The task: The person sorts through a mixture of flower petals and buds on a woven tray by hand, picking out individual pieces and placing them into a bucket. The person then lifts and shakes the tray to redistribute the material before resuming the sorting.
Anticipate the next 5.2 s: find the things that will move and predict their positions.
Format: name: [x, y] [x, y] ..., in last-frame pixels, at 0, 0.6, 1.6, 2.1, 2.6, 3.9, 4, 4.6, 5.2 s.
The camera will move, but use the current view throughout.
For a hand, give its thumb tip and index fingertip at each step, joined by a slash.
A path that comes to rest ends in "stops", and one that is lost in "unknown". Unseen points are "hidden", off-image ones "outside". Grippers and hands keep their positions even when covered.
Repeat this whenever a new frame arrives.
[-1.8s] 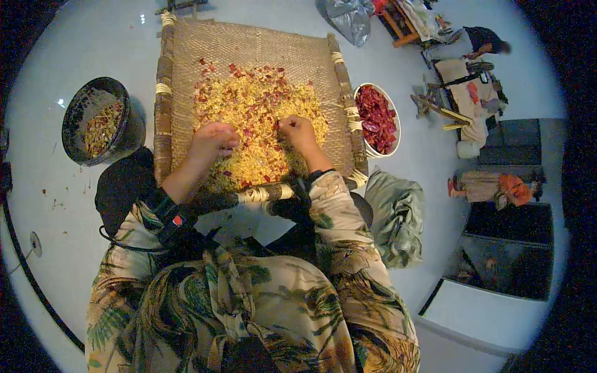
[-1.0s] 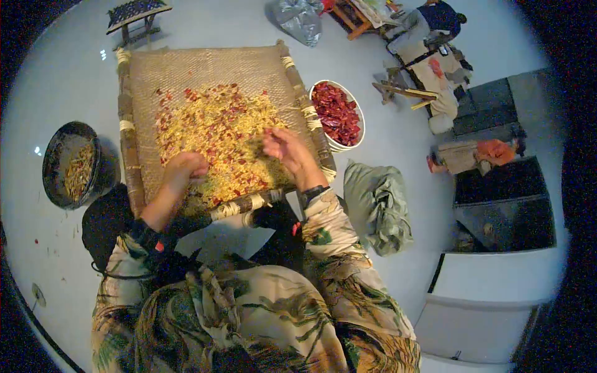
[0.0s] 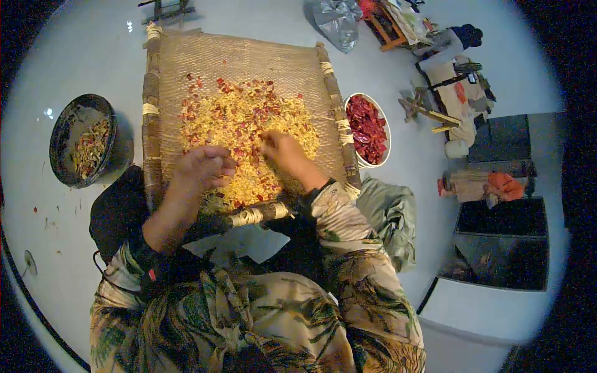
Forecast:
bunch of dried stems and scraps: hidden [210, 167] [208, 175] [208, 174] [216, 143] [192, 164] [190, 166] [189, 168] [210, 164]
bunch of red dried pieces: hidden hidden [249, 100] [230, 113] [232, 143] [221, 82] [220, 81] [225, 79] [330, 130]
left hand: [219, 158]/[226, 155] [208, 152]/[217, 151] [207, 157]/[216, 159] [205, 156]/[214, 154] [216, 142]/[216, 133] [194, 146]/[199, 151] [191, 148]/[197, 152] [190, 150]/[197, 153] [207, 152]/[210, 156]
right hand: [263, 150]/[267, 138] [269, 89]/[272, 85] [268, 83]/[242, 84] [231, 118]/[222, 98] [227, 150]/[223, 120] [226, 82]/[231, 83] [224, 80]/[228, 79] [226, 75]/[226, 78] [337, 112]/[334, 111]

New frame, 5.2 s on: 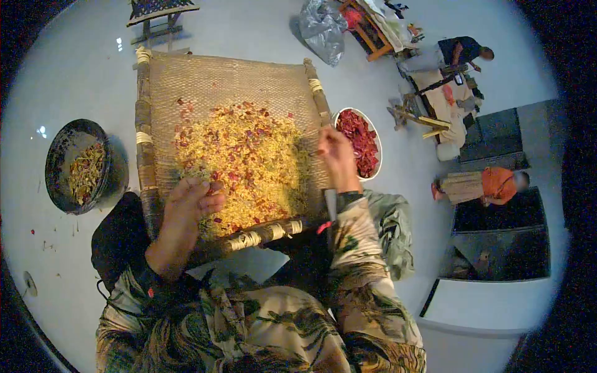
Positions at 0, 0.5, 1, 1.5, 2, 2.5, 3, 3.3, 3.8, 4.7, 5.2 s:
bunch of dried stems and scraps: [207, 194] [209, 193] [210, 192] [194, 184] [176, 174] [157, 172] [153, 173] [159, 174] [157, 171] [141, 174] [117, 178]
left hand: [203, 182]/[206, 186] [213, 181]/[216, 181] [213, 177]/[217, 179] [214, 176]/[217, 178] [175, 156]/[179, 156] [152, 155]/[160, 151] [148, 154]/[157, 152] [156, 156]/[162, 153] [154, 155]/[161, 152] [133, 156]/[142, 158] [110, 164]/[117, 164]
right hand: [328, 132]/[324, 130] [356, 140]/[352, 140] [303, 181]/[306, 175] [343, 155]/[345, 151] [284, 223]/[280, 218] [232, 245]/[225, 238] [251, 167]/[248, 161] [246, 205]/[259, 201] [238, 160]/[243, 159] [207, 135]/[210, 129] [177, 116]/[182, 108]

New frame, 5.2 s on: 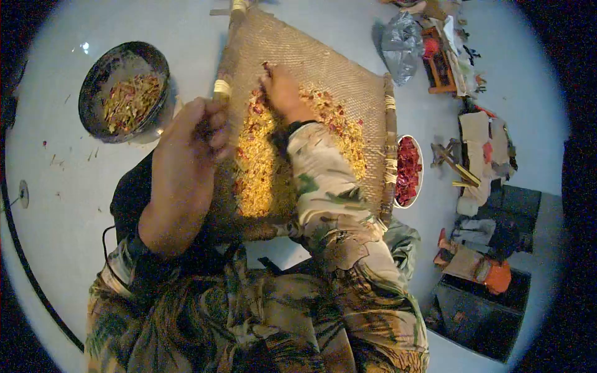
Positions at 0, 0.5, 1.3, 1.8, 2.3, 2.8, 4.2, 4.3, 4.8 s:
bunch of dried stems and scraps: [205, 129] [218, 134] [225, 133] [229, 133] [231, 136] [223, 135] [235, 136] [236, 137] [240, 144]
left hand: [203, 109]/[212, 111] [215, 110]/[225, 118] [254, 130]/[254, 134] [229, 110]/[239, 115] [233, 112]/[243, 116] [228, 112]/[240, 116] [240, 114]/[247, 119] [240, 114]/[250, 118] [244, 113]/[246, 125]
right hand: [262, 80]/[268, 74] [256, 115]/[258, 111] [308, 163]/[306, 157] [281, 192]/[273, 186] [255, 150]/[253, 132] [297, 142]/[305, 128] [319, 150]/[319, 142] [313, 153]/[313, 145] [293, 156]/[298, 156]

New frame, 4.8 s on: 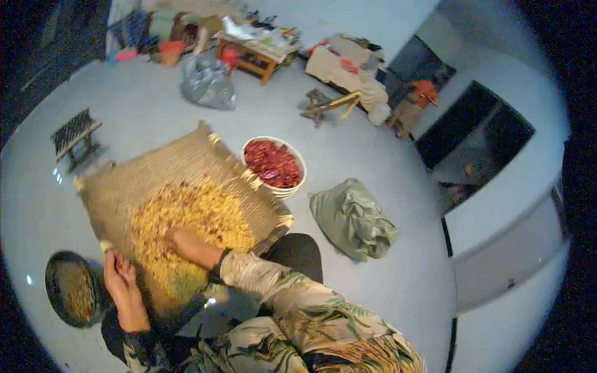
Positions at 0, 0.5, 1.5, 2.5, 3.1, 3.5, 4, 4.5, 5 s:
bunch of dried stems and scraps: [120, 268] [154, 268] [195, 281] [168, 277] [144, 285] [114, 297] [83, 308] hidden hidden
left hand: [109, 252]/[114, 256] [145, 252]/[150, 257] [196, 269]/[199, 274] [166, 262]/[167, 268] [154, 292]/[139, 269] [125, 277]/[127, 276] [71, 289]/[80, 286] [56, 273]/[63, 267] [110, 244]/[116, 238]
right hand: [170, 246]/[173, 243] [182, 242]/[185, 240] [192, 257]/[194, 255] [221, 264]/[221, 260] [226, 272]/[226, 265] [223, 272]/[222, 268] [222, 272]/[222, 269] [212, 266]/[211, 261] [161, 251]/[166, 244]

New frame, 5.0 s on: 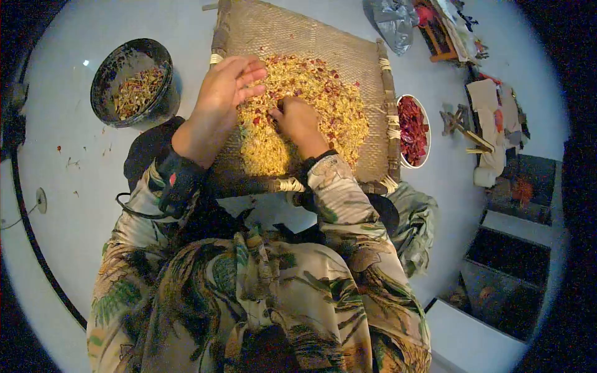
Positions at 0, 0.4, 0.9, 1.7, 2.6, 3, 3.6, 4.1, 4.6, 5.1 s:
small pinch of dried stems: hidden hidden hidden hidden hidden [293, 102] [279, 107] [275, 94] [270, 92] [293, 117]
left hand: [243, 60]/[253, 60] [237, 55]/[248, 57] [235, 54]/[246, 55] [247, 57]/[255, 59] [248, 59]/[257, 61] [281, 88]/[291, 97] [281, 87]/[294, 100] [286, 93]/[283, 89] [278, 76]/[277, 82] [291, 92]/[297, 111]
right hand: [275, 111]/[285, 108] [294, 101]/[301, 102] [286, 99]/[290, 98] [285, 106]/[288, 101] [287, 101]/[291, 103] [299, 103]/[297, 104] [336, 134]/[336, 130] [336, 140]/[337, 135] [298, 113]/[299, 108] [313, 118]/[313, 114]

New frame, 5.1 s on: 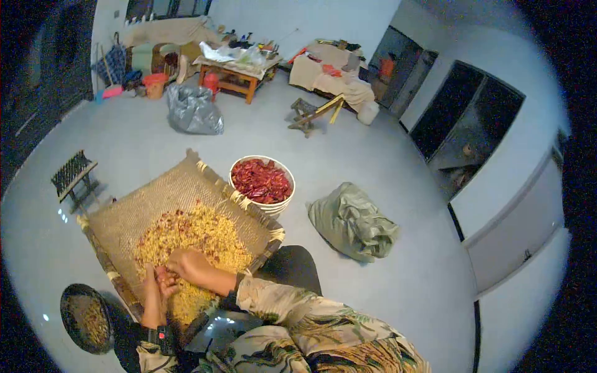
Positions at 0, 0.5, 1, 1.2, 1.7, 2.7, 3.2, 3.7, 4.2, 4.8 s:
small pinch of dried stems: [165, 275] [150, 280] [134, 286] [134, 285] [134, 282] [150, 288] hidden hidden hidden hidden
left hand: [150, 265]/[164, 270] [134, 281]/[137, 281] [127, 276]/[132, 274] [127, 276]/[131, 272] [127, 274]/[131, 272] [144, 282]/[148, 285] [74, 313]/[72, 313] [145, 272]/[146, 268] [169, 278]/[173, 279] [155, 275]/[158, 275]
right hand: [171, 266]/[172, 263] [204, 263]/[206, 259] [179, 271]/[179, 266] [175, 277]/[173, 271] [168, 264]/[170, 260] [168, 277]/[167, 278] [221, 246]/[220, 246] [192, 264]/[192, 256] [206, 238]/[212, 235] [210, 253]/[203, 247]

